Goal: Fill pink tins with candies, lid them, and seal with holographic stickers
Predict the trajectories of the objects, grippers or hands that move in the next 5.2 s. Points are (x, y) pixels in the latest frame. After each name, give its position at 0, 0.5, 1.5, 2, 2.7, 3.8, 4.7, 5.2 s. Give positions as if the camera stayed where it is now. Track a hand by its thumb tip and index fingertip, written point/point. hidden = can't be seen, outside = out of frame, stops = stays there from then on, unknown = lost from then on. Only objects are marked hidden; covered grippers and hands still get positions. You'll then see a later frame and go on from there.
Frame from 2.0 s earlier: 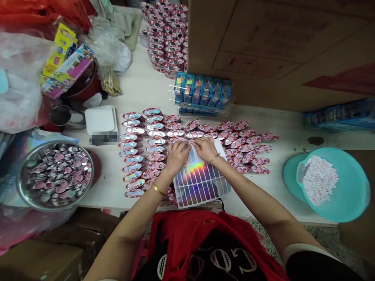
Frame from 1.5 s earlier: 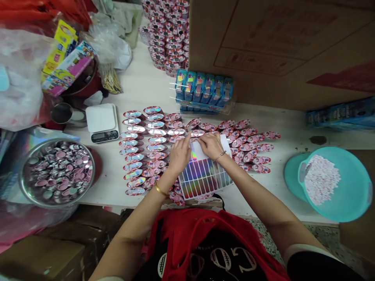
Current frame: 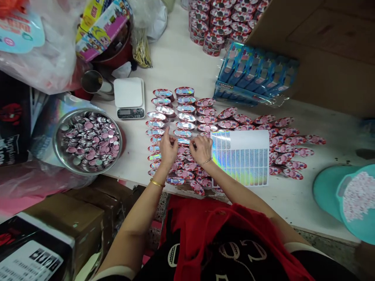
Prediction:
holographic sticker strip: hidden (167, 146) (183, 150) stops
holographic sticker strip: hidden hidden hidden hidden hidden (188, 165) (178, 158) (176, 159)
left hand: (176, 140)/(169, 125) (175, 143)/(172, 141) (176, 147)/(172, 142) (221, 136)/(220, 132) (224, 151)/(224, 146) (183, 165)/(168, 152) (168, 159)/(163, 148) (166, 171)/(164, 173)
right hand: (191, 142)/(191, 144) (194, 140)/(195, 135) (193, 151)/(189, 139) (235, 132)/(233, 127) (237, 126)/(234, 131) (196, 163)/(197, 166) (185, 158)/(184, 147) (180, 168)/(182, 172)

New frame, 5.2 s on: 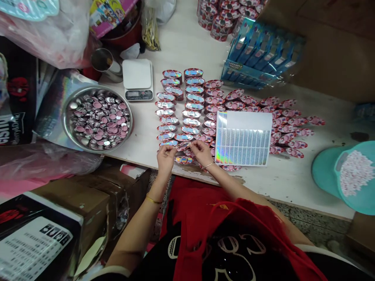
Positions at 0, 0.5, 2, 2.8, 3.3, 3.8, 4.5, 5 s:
holographic sticker strip: (183, 146) (182, 147) (192, 139) hidden hidden hidden hidden hidden
holographic sticker strip: hidden hidden hidden hidden (219, 83) (215, 87) stops
left hand: (175, 147)/(174, 149) (176, 148)/(175, 149) (229, 126)/(230, 122) (223, 99)/(208, 80) (212, 79)/(196, 69) (208, 86)/(201, 68) (211, 75)/(208, 78) (210, 73)/(207, 77)
right hand: (189, 143)/(191, 148) (190, 144)/(189, 145) (238, 105)/(235, 110) (239, 102)/(235, 102) (232, 74)/(228, 88) (221, 88)/(220, 94) (225, 74)/(219, 82) (225, 73)/(223, 78)

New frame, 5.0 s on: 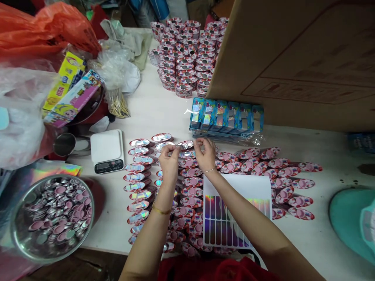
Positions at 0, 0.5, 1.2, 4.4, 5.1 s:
holographic sticker sheet: (238, 211) (238, 211) (238, 211) (229, 219) (230, 215)
left hand: (178, 146)/(176, 149) (177, 147)/(177, 149) (203, 176)/(200, 175) (257, 204)/(258, 199) (245, 199)/(259, 184)
right hand: (195, 141)/(195, 143) (192, 143)/(193, 146) (227, 160)/(224, 157) (267, 193)/(262, 201) (264, 187)/(261, 197)

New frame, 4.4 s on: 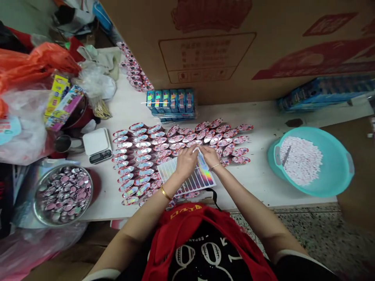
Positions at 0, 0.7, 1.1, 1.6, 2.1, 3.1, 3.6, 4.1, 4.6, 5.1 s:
holographic sticker sheet: (187, 173) (191, 173) (193, 165) (190, 166) (190, 166) (190, 166) (190, 166) (187, 167) (191, 168) (195, 164)
holographic sticker strip: hidden hidden (176, 151) (156, 152) (156, 142) (157, 141) (157, 141) (157, 141) hidden hidden
left hand: (197, 154)/(199, 153) (192, 155)/(199, 143) (179, 152)/(164, 141) (146, 152)/(134, 149) (151, 143)/(138, 138) (149, 148)/(149, 150) (156, 150)/(155, 151) (181, 151)/(179, 144) (191, 149)/(193, 144) (196, 155)/(195, 142)
right hand: (198, 144)/(202, 154) (201, 143)/(203, 152) (201, 143)/(201, 142) (163, 141)/(165, 147) (161, 140)/(164, 144) (159, 142)/(164, 146) (165, 145)/(166, 147) (185, 139)/(192, 129) (198, 148)/(199, 152) (208, 146)/(207, 149)

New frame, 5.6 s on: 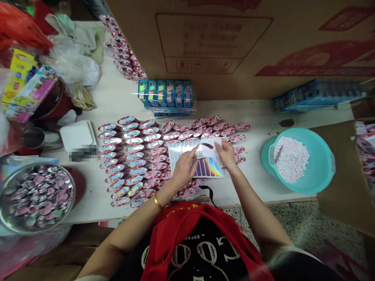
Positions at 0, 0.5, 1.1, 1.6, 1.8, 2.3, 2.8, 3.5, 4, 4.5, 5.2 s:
holographic sticker strip: (206, 145) (161, 156) (158, 152) (154, 152) (154, 152) (154, 152) hidden hidden hidden hidden hidden
left hand: (198, 160)/(198, 145) (153, 154)/(141, 146) (152, 154)/(143, 143) unknown
right hand: (217, 141)/(215, 145) (165, 152)/(167, 156) (163, 150)/(163, 149) (159, 151)/(161, 154) (160, 155)/(163, 159) (164, 156)/(161, 151) (210, 135)/(210, 129) (201, 139)/(201, 143) (201, 139)/(202, 144) (200, 141)/(201, 146) (167, 171)/(170, 177)

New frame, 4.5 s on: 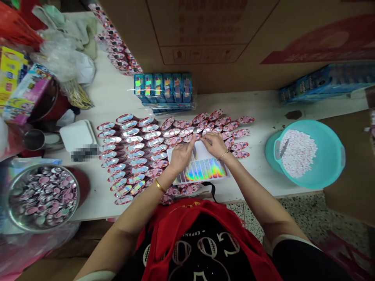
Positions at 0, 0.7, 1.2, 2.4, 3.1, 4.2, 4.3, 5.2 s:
holographic sticker sheet: (197, 162) (199, 154) (199, 154) (199, 154) (199, 154) (192, 169) (190, 172) (197, 161)
holographic sticker strip: hidden (162, 173) (159, 167) (159, 166) (159, 166) hidden hidden hidden
left hand: (190, 147)/(194, 134) (153, 174)/(134, 165) (151, 169)/(137, 161) (143, 181)/(142, 183) (148, 176)/(144, 174) (187, 152)/(185, 151) (186, 152)/(185, 152) (188, 164)/(190, 158)
right hand: (201, 137)/(202, 142) (168, 170)/(171, 175) (164, 166)/(167, 168) (155, 175)/(160, 179) (162, 172)/(159, 164) (193, 147)/(193, 145) (192, 150)/(193, 151) (197, 140)/(197, 144)

